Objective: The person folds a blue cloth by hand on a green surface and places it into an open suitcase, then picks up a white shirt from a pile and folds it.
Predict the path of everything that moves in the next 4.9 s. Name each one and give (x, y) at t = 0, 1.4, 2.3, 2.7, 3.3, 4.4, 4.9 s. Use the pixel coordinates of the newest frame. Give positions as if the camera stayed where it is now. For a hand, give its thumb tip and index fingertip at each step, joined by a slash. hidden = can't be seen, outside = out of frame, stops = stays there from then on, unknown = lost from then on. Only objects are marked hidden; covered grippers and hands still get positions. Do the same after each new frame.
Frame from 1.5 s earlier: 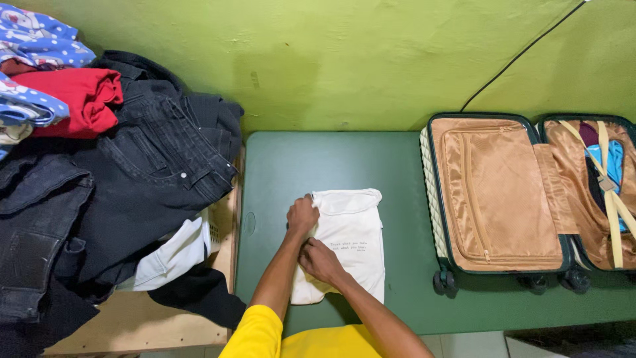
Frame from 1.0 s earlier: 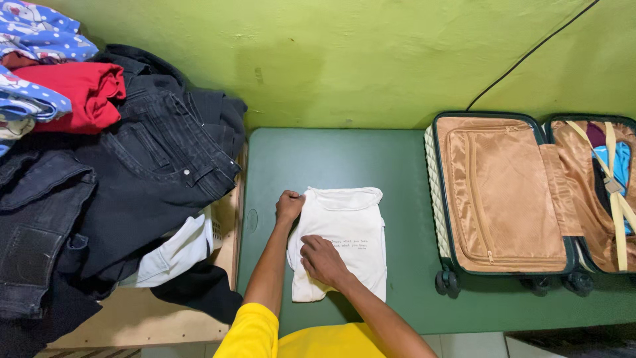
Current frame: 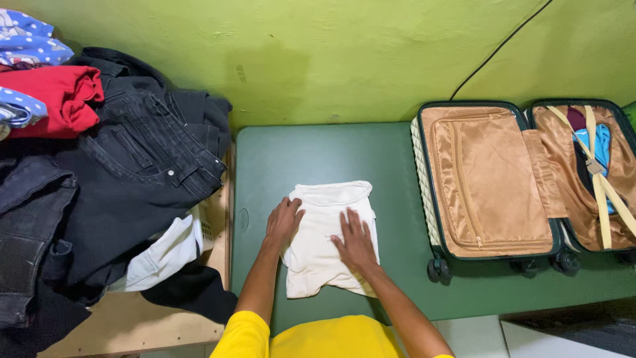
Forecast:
left hand: (303, 211)/(300, 203) (292, 209)/(289, 212) (284, 222)/(284, 225) (283, 216)/(281, 213) (287, 226)/(288, 217) (310, 218)/(303, 203) (334, 245)/(319, 215)
right hand: (332, 237)/(344, 212) (364, 211)/(369, 199) (305, 278)/(299, 267) (309, 277)/(299, 267) (298, 275)/(291, 259) (336, 247)/(339, 230) (350, 248)/(363, 222)

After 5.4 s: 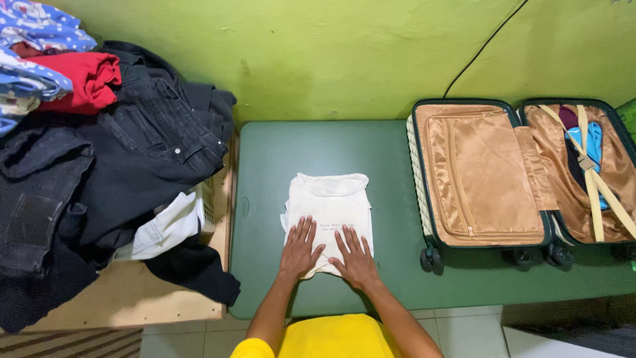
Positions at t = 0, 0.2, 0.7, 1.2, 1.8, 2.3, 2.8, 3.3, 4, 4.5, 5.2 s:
white shirt with small printed text: (328, 223) (328, 226) (325, 227) (329, 222) (328, 215) (330, 210) (331, 210) (327, 209) (324, 202) (327, 202) (330, 176)
left hand: (323, 245)/(313, 221) (324, 264)/(316, 224) (305, 284)/(309, 227) (310, 264)/(309, 255) (305, 265)/(306, 249) (302, 227)/(305, 218) (320, 217)/(321, 202) (340, 245)/(330, 214) (342, 240)/(336, 222) (343, 214)/(323, 207) (328, 195)/(317, 179)
right hand: (331, 259)/(337, 231) (336, 263)/(346, 231) (348, 271)/(356, 235) (353, 271)/(347, 253) (357, 242)/(354, 236) (353, 242)/(353, 241) (343, 232)/(341, 219) (334, 217)/(333, 201) (333, 201)/(341, 202) (336, 190)/(330, 190) (343, 155)/(347, 152)

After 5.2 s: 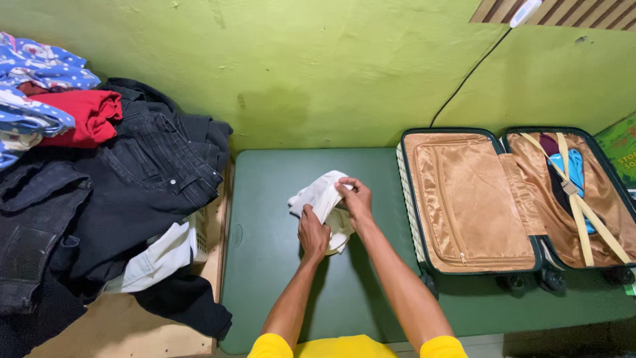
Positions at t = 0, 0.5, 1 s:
white shirt with small printed text: (324, 206) (322, 175) (331, 187)
left hand: (322, 224)/(312, 209) (300, 170)/(297, 157) (310, 203)/(311, 193)
right hand: (336, 185)/(340, 182) (357, 155)/(358, 149) (367, 191)/(365, 191)

